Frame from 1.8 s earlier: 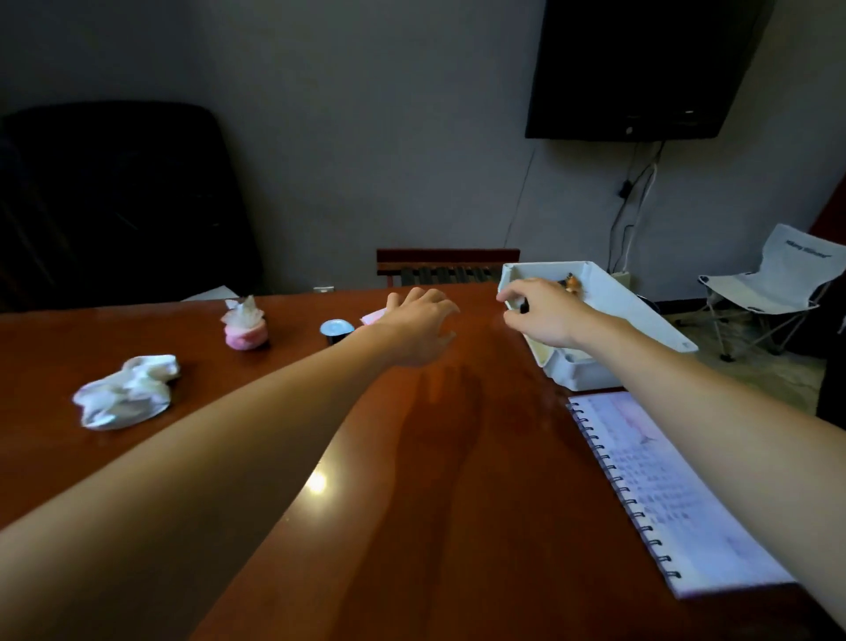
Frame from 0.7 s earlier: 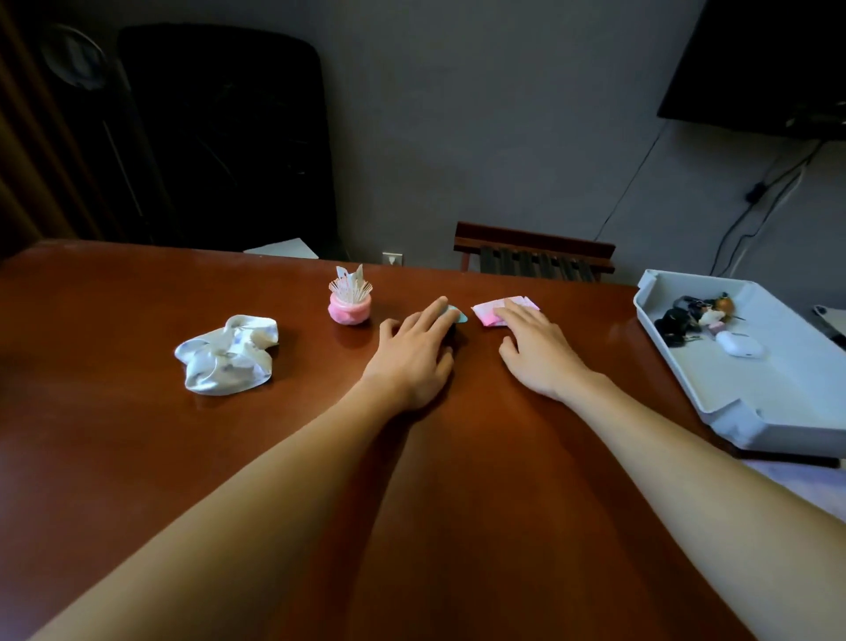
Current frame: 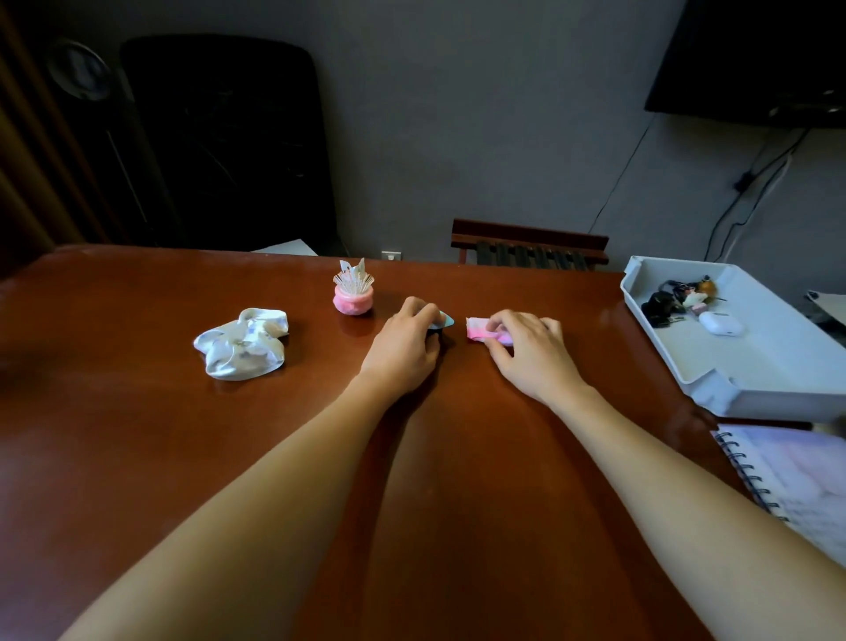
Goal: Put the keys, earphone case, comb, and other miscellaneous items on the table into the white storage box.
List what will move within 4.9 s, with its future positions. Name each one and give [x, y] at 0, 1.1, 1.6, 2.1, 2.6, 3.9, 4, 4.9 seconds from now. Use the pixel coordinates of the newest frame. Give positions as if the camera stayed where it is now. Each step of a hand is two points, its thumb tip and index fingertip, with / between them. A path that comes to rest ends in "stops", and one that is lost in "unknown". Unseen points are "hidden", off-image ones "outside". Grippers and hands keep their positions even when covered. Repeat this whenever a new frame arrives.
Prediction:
small black capsule with blue lid: [442, 322] [604, 306] [680, 321] [691, 331] [680, 328] stops
flat pink packet: [489, 330] [703, 311] [741, 338] [731, 356] [720, 345] [735, 346] stops
white satin scrunchie: [242, 345] [242, 345] [242, 345] [242, 345] [242, 345] [242, 345] [242, 345] [264, 334]
left hand: [436, 340]/[444, 324] [600, 314]/[602, 298] [686, 334]/[678, 317] [691, 338]/[679, 326] [687, 333]/[676, 320] [424, 348]/[429, 319] [398, 352]/[403, 322] [281, 348]/[285, 326]
right hand: [489, 338]/[490, 327] [685, 326]/[693, 306] [724, 356]/[730, 330] [738, 350]/[722, 338] [714, 347]/[711, 340] [520, 336]/[503, 319] [492, 342]/[476, 323] [335, 321]/[326, 273]

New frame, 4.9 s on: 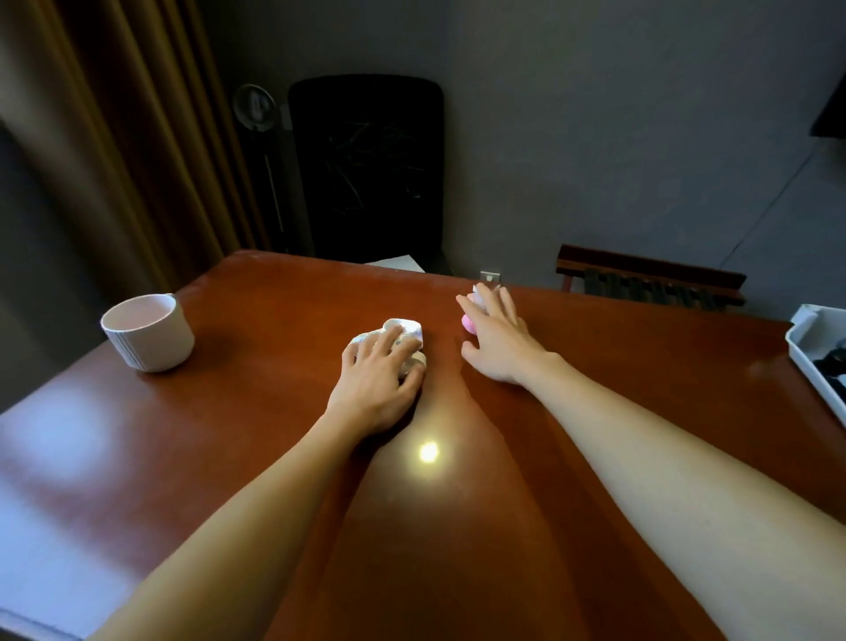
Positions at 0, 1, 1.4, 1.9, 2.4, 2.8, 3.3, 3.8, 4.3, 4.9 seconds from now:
pink hairbrush: [472, 317] [483, 353] [509, 391] [631, 401] [794, 370] outside outside outside outside outside
white satin scrunchie: [397, 344] [424, 372] [456, 396] [564, 380] [736, 376] outside outside outside outside outside
left hand: [419, 360]/[421, 339] [421, 386]/[423, 373] [435, 412]/[453, 404] [557, 395]/[575, 381] [714, 380]/[742, 384] [834, 383]/outside outside outside outside [690, 433]/[699, 388]
right hand: [465, 340]/[461, 293] [481, 386]/[473, 364] [514, 424]/[516, 384] [635, 439]/[645, 390] [823, 404]/[809, 335] outside outside outside outside [811, 443]/[783, 406]

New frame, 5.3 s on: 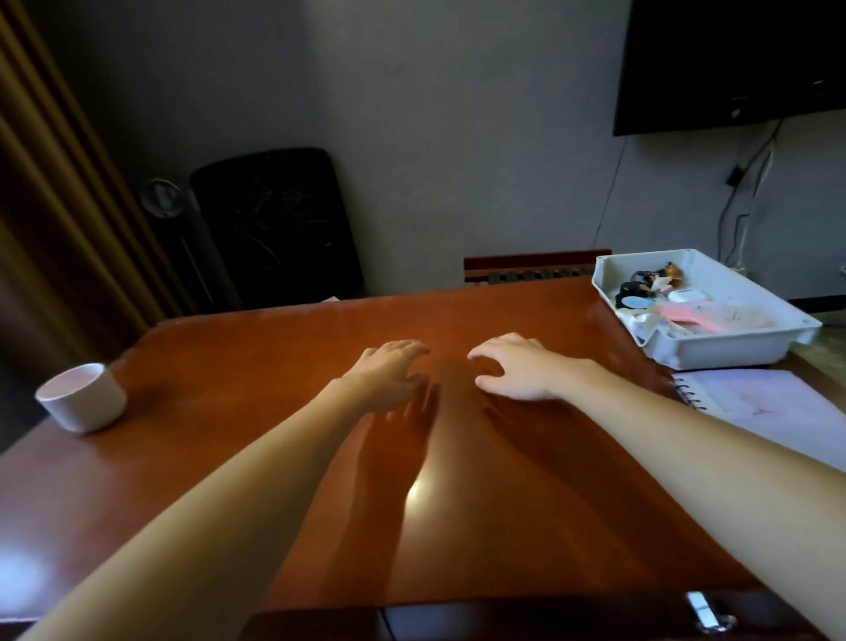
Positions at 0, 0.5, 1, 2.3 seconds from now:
small white paper scrap: [370, 389] [370, 389] hidden outside
left hand: [424, 375]/[429, 345] [352, 427]/[355, 398] [282, 460]/[283, 430] outside
right hand: [474, 379]/[466, 357] [399, 430]/[392, 401] [342, 418]/[330, 412] outside

